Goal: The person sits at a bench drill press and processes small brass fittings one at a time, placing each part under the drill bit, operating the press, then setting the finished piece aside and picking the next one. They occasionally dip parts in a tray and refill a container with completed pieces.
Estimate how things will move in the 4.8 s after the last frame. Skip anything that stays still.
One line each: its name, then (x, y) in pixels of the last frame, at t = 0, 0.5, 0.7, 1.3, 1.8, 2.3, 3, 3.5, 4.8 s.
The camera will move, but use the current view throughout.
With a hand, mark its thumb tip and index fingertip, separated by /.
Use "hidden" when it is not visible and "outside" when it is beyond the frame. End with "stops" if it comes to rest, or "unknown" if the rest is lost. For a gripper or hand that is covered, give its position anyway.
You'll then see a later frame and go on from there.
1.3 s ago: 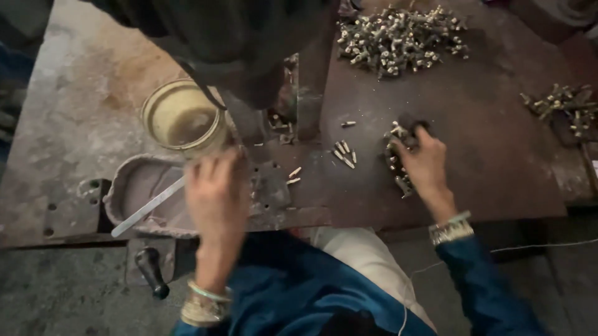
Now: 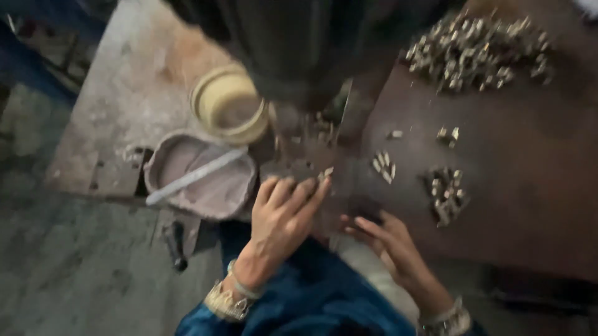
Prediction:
brass fitting with flanged end: (360, 215) (365, 228) (359, 228) (311, 216) (259, 218) (275, 199) (304, 153) (308, 141) (312, 137)
small brass pin: hidden hidden hidden hidden (241, 211) (254, 200) hidden hidden hidden
left hand: (313, 205)/(327, 180) (341, 181)/(348, 174) (316, 199)/(326, 183) (223, 218)/(226, 213) (226, 212)/(232, 202) (252, 200)/(255, 191) (284, 176)/(280, 153) (400, 224)/(414, 206) (312, 222)/(324, 201)
right hand: (361, 217)/(356, 201) (366, 235)/(361, 229) (355, 232)/(347, 223) (318, 212)/(298, 216) (267, 228)/(265, 229) (283, 212)/(282, 198) (308, 168)/(306, 152) (312, 156)/(307, 143) (321, 156)/(307, 141)

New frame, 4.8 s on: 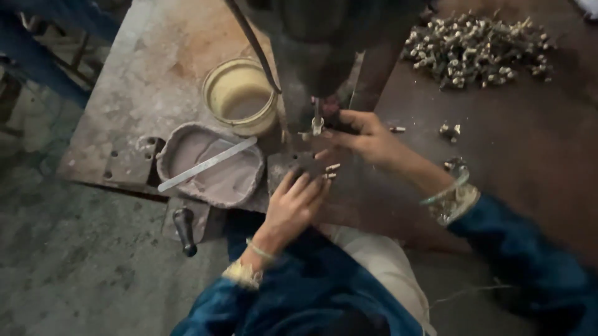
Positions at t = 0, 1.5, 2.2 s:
brass fitting with flanged end: (318, 124) (321, 139) (316, 143)
small brass pin: hidden (238, 204) (251, 202)
left hand: (318, 206)/(329, 185) (252, 205)/(253, 197) (241, 210)/(245, 202)
right hand: (327, 142)/(312, 129) (322, 147)/(314, 139) (320, 150)/(313, 144)

